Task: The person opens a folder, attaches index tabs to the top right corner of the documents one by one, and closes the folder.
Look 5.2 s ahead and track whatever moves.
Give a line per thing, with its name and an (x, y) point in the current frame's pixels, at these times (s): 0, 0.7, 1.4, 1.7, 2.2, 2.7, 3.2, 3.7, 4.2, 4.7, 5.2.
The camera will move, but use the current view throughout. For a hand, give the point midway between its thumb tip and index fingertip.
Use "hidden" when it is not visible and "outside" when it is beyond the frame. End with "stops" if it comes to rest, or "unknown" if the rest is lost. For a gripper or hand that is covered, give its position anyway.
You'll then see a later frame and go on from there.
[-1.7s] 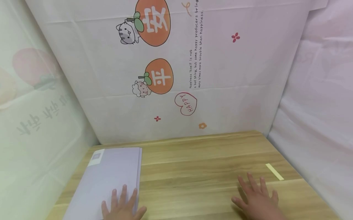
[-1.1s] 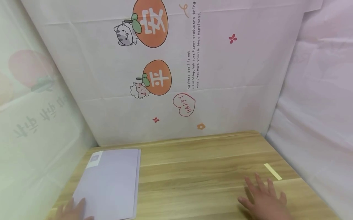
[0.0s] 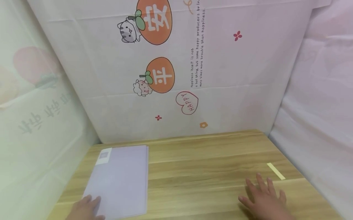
lavender folder with documents: (119, 180) (141, 177) (161, 178) (172, 179) (186, 179) (197, 177) (199, 177) (197, 176) (197, 174) (195, 174) (193, 174)
left hand: (105, 208) (130, 206) (151, 207) (162, 206) (176, 207) (186, 208) (186, 210) (181, 212) (178, 210) (178, 208) (180, 204)

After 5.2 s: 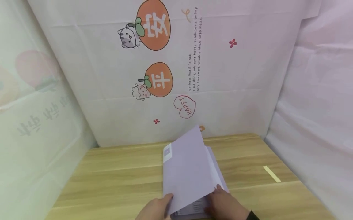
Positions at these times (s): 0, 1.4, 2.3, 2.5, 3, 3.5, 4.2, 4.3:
lavender folder with documents: (190, 175) (165, 180) (165, 180) (165, 181) (164, 182) (164, 182) stops
left hand: (178, 206) (115, 183) (114, 195) (113, 200) (155, 200) (179, 194) (188, 212) (190, 214)

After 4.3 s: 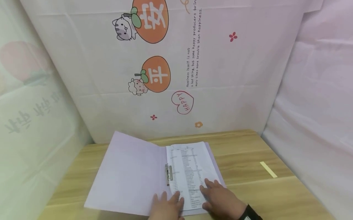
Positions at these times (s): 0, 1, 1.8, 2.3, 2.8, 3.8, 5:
yellow index tab pad: (269, 170) (262, 164) (261, 171) (258, 174) (255, 178) (219, 183) (188, 195)
left hand: (188, 210) (189, 211) (189, 212) (188, 211) (188, 211) (187, 206) (190, 193)
right hand: (204, 197) (265, 169) (272, 175) unknown

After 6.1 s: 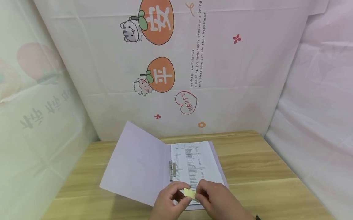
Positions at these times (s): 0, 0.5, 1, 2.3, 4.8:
yellow index tab pad: (190, 194) (192, 195) (189, 194) (184, 190) (245, 192)
single yellow index tab: hidden hidden hidden (210, 179) (235, 171)
left hand: (195, 192) (198, 196) (196, 196) (187, 189) (244, 218)
right hand: (200, 197) (195, 197) (196, 196) (217, 182) (241, 174)

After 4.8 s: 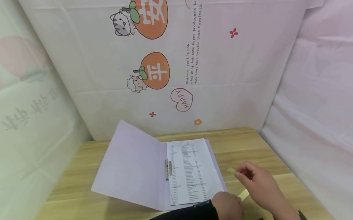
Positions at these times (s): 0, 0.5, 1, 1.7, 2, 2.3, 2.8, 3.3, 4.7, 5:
lavender folder with documents: (162, 173) (162, 173) (162, 173) (162, 173) (163, 173) (161, 177) (158, 182) stops
yellow index tab pad: (243, 195) (243, 179) (244, 164) stops
single yellow index tab: (232, 170) (232, 171) (235, 171) (237, 170) (234, 168) (233, 167) (222, 155) (207, 146) (196, 145) (196, 145)
right hand: (238, 173) (238, 172) (240, 173) (244, 173) (241, 172) (239, 170) (228, 157) (211, 146) (203, 144) (202, 144)

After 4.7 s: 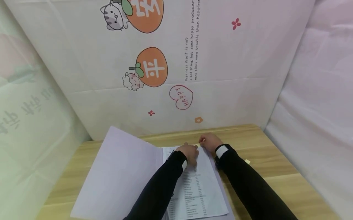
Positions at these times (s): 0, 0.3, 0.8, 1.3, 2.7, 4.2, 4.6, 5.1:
single yellow index tab: (196, 145) (197, 145) (200, 144) hidden (204, 144) stops
left hand: (200, 157) (199, 155) (201, 157) (203, 158) (207, 179) (218, 204) (218, 203) (218, 207)
right hand: (204, 143) (204, 144) (208, 140) (199, 145) (207, 164) (214, 184) (215, 186) (221, 181)

